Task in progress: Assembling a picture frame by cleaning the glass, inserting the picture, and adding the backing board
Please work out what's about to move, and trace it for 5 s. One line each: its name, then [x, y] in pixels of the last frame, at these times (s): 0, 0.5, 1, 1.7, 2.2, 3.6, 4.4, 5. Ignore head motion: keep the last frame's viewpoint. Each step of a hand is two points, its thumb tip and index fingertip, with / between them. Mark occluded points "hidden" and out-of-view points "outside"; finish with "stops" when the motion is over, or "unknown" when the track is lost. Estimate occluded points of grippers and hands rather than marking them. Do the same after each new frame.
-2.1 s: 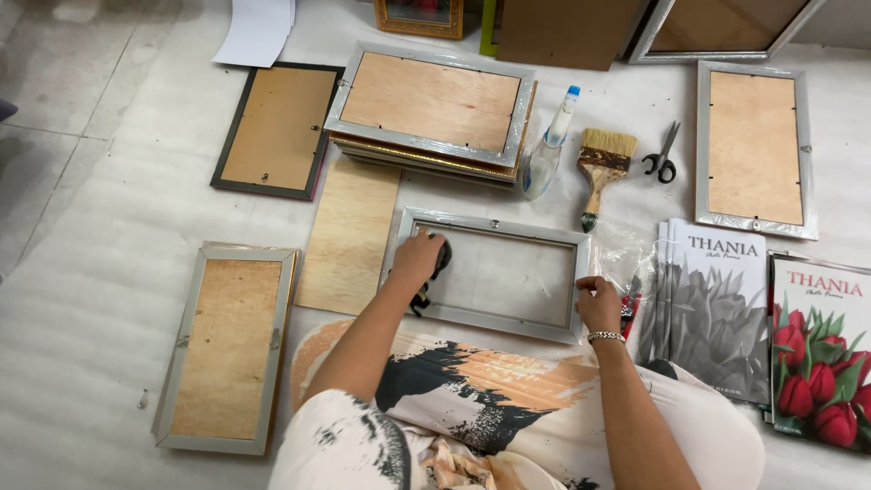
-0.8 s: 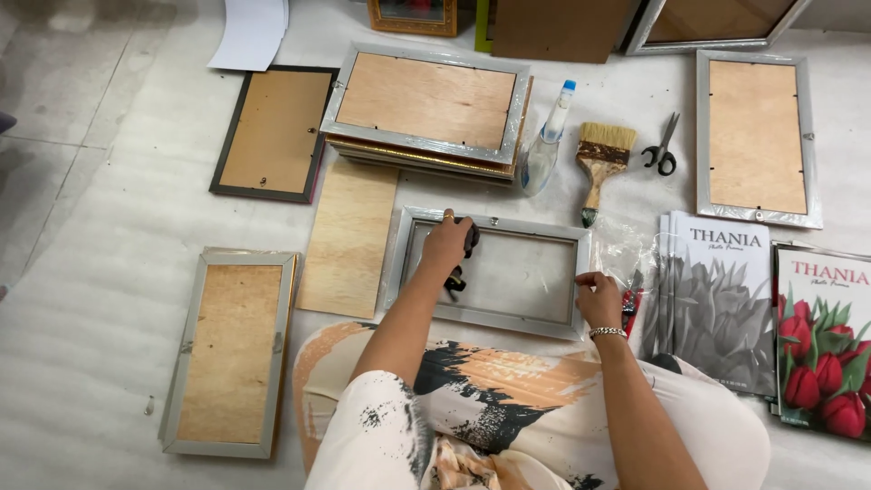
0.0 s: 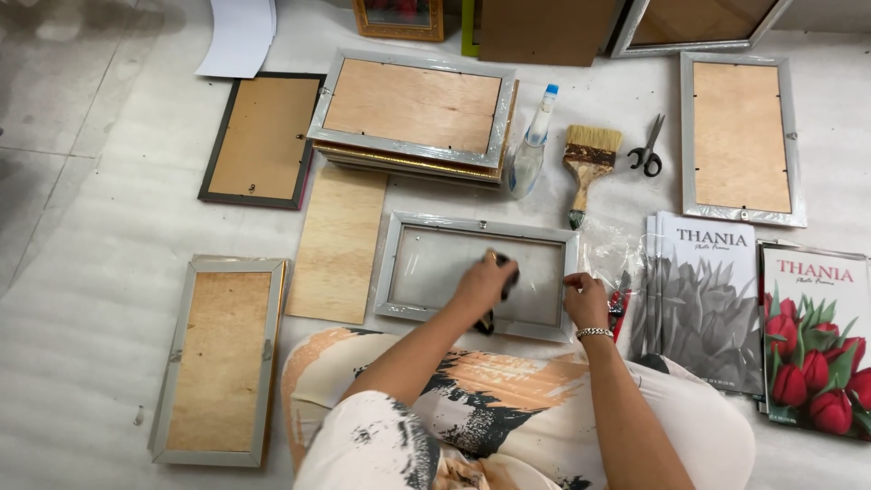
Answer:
black and yellow cloth: [499, 284] [520, 266] [542, 272] [535, 272] [512, 303] [448, 273] [428, 252] [440, 270]
left hand: [497, 282]/[515, 259] [517, 254]/[527, 237] [545, 256]/[552, 248] [550, 259]/[545, 249] [501, 300]/[523, 291] [441, 273]/[460, 249] [419, 244]/[423, 222] [433, 267]/[442, 242]

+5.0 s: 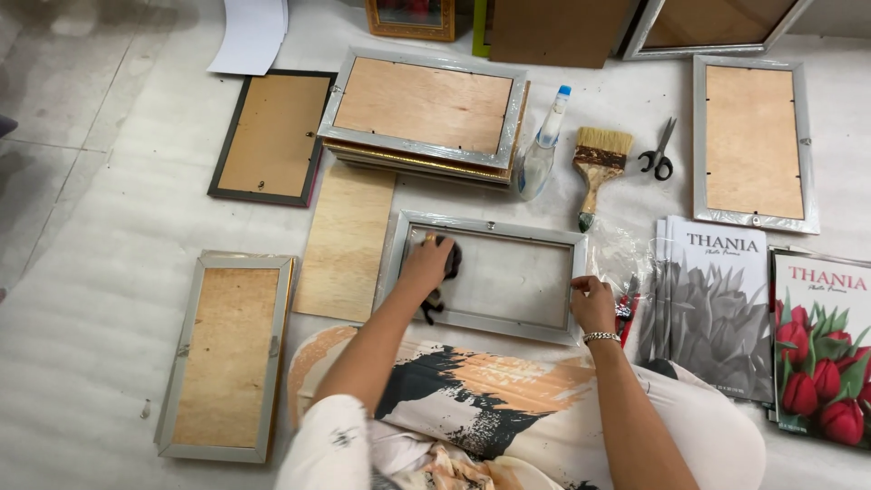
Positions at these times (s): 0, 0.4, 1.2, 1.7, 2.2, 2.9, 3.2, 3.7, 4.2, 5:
black and yellow cloth: [445, 269] [506, 317] [548, 281] [547, 317] [552, 283] [604, 196] [644, 181] [629, 198] stops
red tulip picture sheet: [823, 347] [823, 347] [823, 347] [823, 347] [823, 347] [823, 347] [823, 347] [823, 347] [823, 347] [840, 328]
left hand: [438, 266]/[448, 242] [491, 320]/[512, 305] [539, 276]/[556, 264] [537, 313]/[554, 307] [543, 279]/[563, 266] [606, 195]/[593, 166] [629, 197]/[642, 165] [571, 268]/[578, 245] [487, 295]/[496, 271] [471, 288]/[474, 271]
right hand: [575, 295]/[571, 287] [575, 294]/[571, 286] [583, 290]/[580, 282] [583, 290]/[583, 281] [583, 289]/[580, 281] [659, 281]/[686, 280] [617, 281]/[641, 281] [617, 273]/[622, 258] [724, 283]/[727, 283] [784, 325]/[788, 318]

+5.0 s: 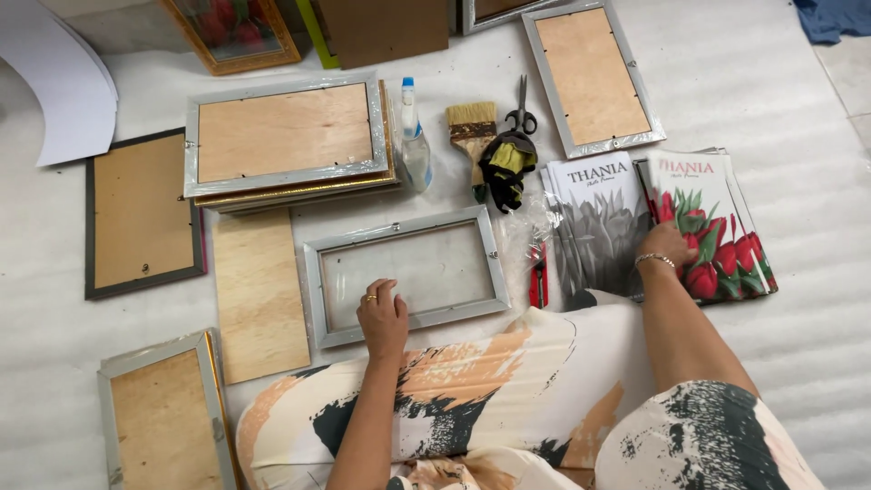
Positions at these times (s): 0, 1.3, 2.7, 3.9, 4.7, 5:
red tulip picture sheet: [705, 225] [383, 284] [370, 302] stops
clear plastic film: [529, 229] [529, 229] [534, 231] [424, 258] [388, 282] [379, 288]
left hand: [399, 300]/[397, 283] [349, 290]/[334, 286] [372, 311]/[349, 281] [397, 241]/[405, 231] [346, 272]/[340, 264] [338, 273]/[307, 255]
right hand: [668, 236]/[669, 229] [484, 247]/[484, 223] [543, 230]/[540, 233] [497, 252]/[490, 249] [464, 289]/[451, 270] [459, 296]/[446, 274]

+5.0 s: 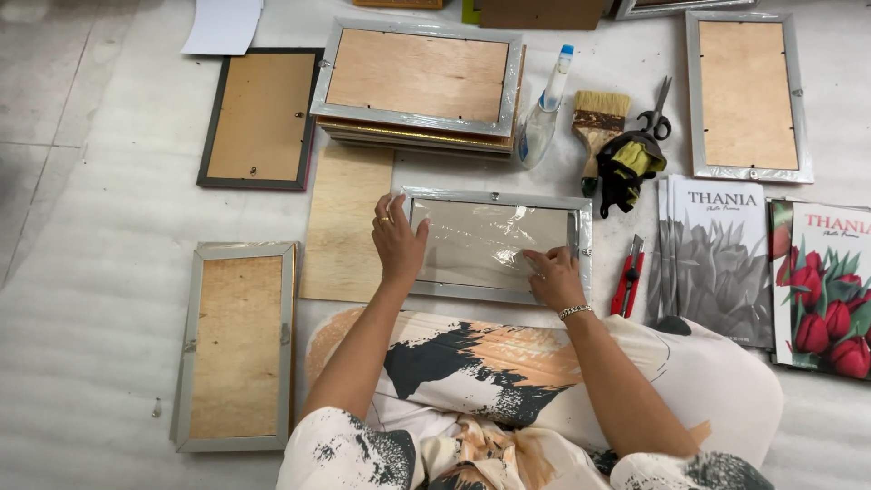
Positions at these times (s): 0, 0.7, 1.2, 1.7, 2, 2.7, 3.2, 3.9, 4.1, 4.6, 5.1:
plywood backing board: [347, 222] [347, 222] [347, 225] [322, 217] [395, 198] [620, 245] [640, 253] [622, 245] [609, 242] [551, 242] [537, 243]
left hand: [426, 222]/[404, 197] [420, 267]/[410, 233] [373, 261]/[311, 232] [292, 241]/[293, 245] [328, 214]/[327, 214] [431, 241]/[431, 220] [429, 258]/[427, 223] [423, 255]/[421, 218] [427, 257]/[425, 224] stops
right hand: [531, 278]/[524, 253] [525, 273]/[516, 255] [537, 267]/[533, 253] [539, 265]/[534, 254] [582, 230]/[581, 217] [723, 240]/[720, 242] [739, 253]/[743, 255] [711, 242]/[734, 247] [697, 242]/[719, 243] [631, 238]/[640, 244] [615, 244]/[626, 246]

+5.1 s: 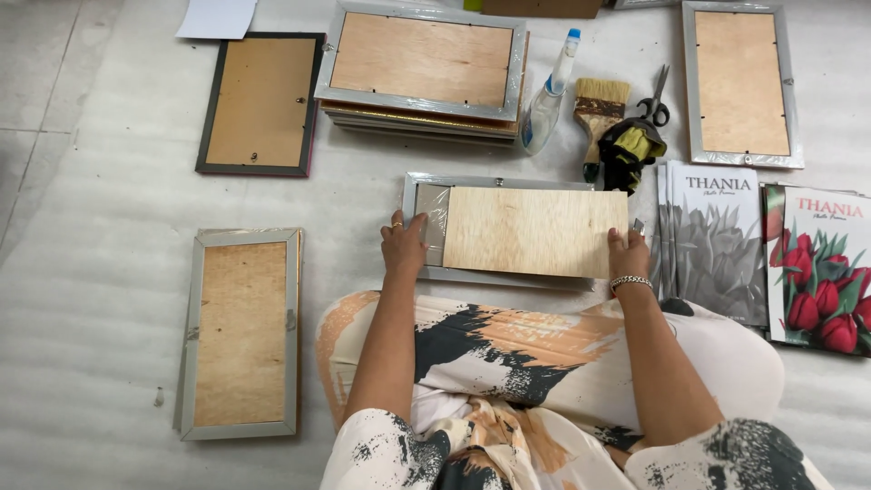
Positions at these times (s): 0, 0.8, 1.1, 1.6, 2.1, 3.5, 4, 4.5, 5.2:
plywood backing board: [535, 231] [521, 230] [515, 230] [508, 230] stops
left hand: [425, 244]/[424, 217] [443, 248]/[423, 217] [434, 248]/[425, 218] [427, 248]/[428, 212] [419, 249]/[424, 212] [412, 242]/[420, 211] [410, 242]/[419, 212] [419, 248]/[422, 212] [422, 253]/[401, 219]
right hand: [612, 232]/[623, 234] [593, 230]/[604, 237] [582, 230]/[596, 240] [572, 231]/[589, 242] [567, 239]/[584, 222] [571, 264]/[579, 255] [572, 260]/[591, 245] [578, 255]/[596, 240] [582, 245]/[592, 238]

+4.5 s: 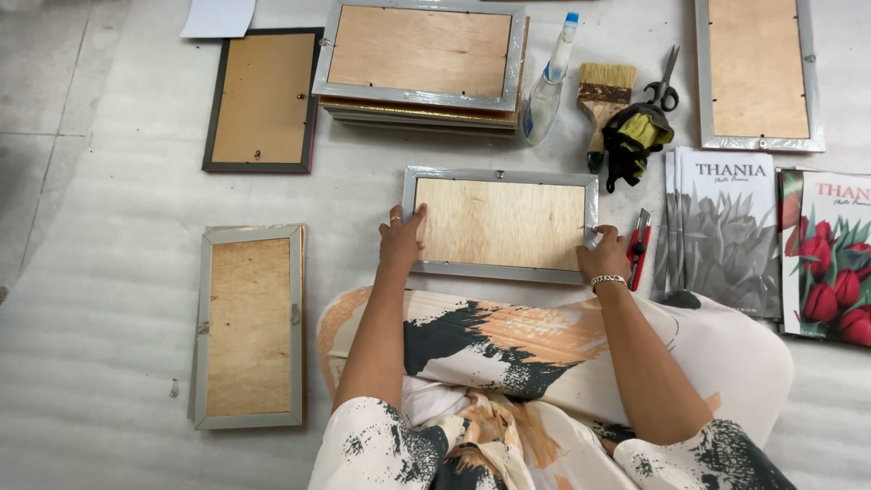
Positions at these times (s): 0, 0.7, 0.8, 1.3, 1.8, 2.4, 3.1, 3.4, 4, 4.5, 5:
left hand: [420, 244]/[423, 208] [423, 249]/[401, 215] [424, 248]/[402, 216] [426, 236]/[413, 217] [422, 235]/[416, 217] [418, 233]/[417, 218] [415, 229]/[418, 224] [418, 230]/[417, 220] [448, 253]/[445, 231] stops
right hand: [582, 249]/[601, 233] [585, 239]/[596, 231] [586, 243]/[593, 231] [581, 249]/[593, 232] [580, 249]/[588, 234] [579, 249]/[587, 235] [581, 255]/[585, 235] [579, 252]/[586, 233] [539, 273]/[544, 262] stops

